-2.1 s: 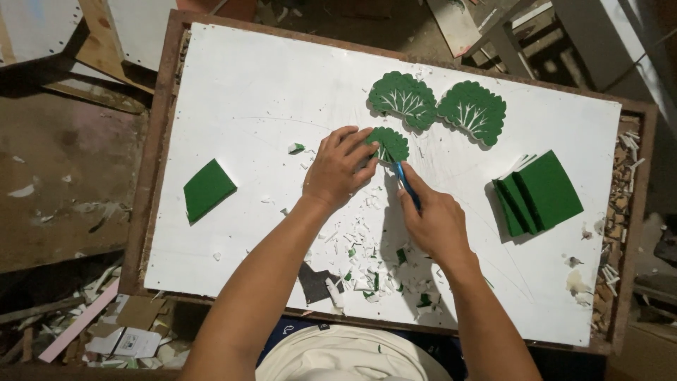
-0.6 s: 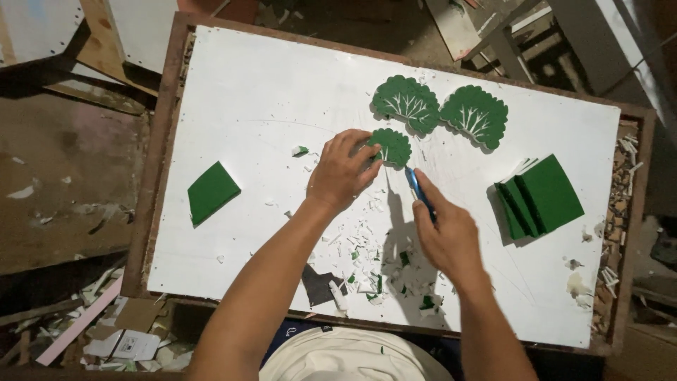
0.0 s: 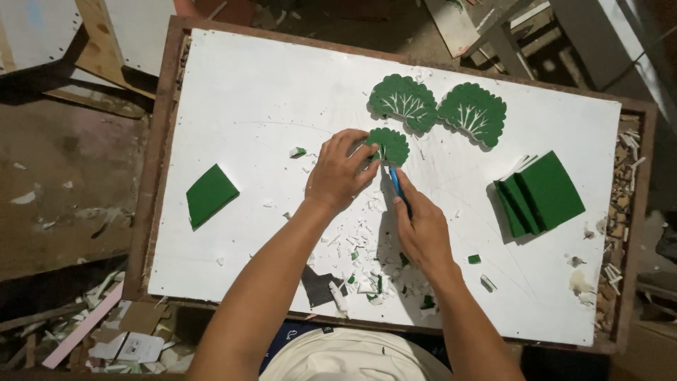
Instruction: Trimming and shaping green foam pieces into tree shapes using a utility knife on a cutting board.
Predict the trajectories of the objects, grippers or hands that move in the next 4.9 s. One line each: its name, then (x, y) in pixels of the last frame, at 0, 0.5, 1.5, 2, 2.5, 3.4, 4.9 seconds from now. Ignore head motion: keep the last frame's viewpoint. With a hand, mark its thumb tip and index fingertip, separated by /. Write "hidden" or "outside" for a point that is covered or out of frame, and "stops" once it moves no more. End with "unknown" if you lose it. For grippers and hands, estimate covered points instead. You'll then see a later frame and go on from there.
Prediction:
right hand: (397, 199)/(396, 171) (401, 196)/(396, 168) (406, 201)/(402, 173) (411, 198)/(403, 176) (412, 199)/(405, 179) (418, 199)/(410, 177) (415, 190)/(404, 174)

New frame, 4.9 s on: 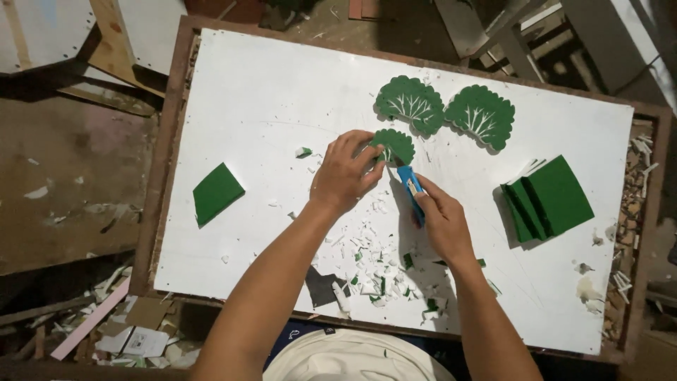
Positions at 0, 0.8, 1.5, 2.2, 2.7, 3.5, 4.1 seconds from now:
blue utility knife: (409, 184) (435, 176) (421, 181) (400, 183) stops
right hand: (421, 193)/(410, 176) (436, 189)/(429, 170) (415, 201)/(424, 174) (398, 200)/(400, 175) (396, 198)/(399, 175) (398, 198)/(403, 176) (405, 202)/(407, 174)

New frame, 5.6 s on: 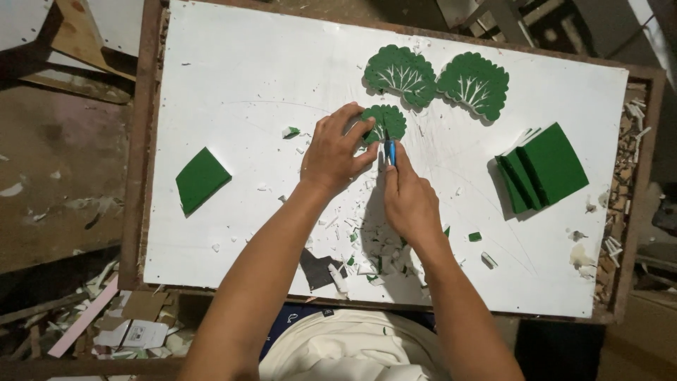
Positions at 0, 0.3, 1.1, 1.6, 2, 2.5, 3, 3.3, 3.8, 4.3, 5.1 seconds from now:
blue utility knife: (390, 152) (389, 153) (391, 156) (390, 158) (399, 163) (392, 160) (391, 161) (392, 160) (391, 161) (391, 161) (397, 163)
right hand: (391, 169)/(395, 147) (390, 171)/(393, 148) (389, 174)/(393, 149) (392, 178)/(393, 153) (399, 181)/(399, 154) (395, 181)/(395, 155) (395, 180)/(393, 155) (395, 180)/(394, 155) (395, 179)/(394, 155) (393, 180)/(392, 155) (401, 175)/(397, 151)

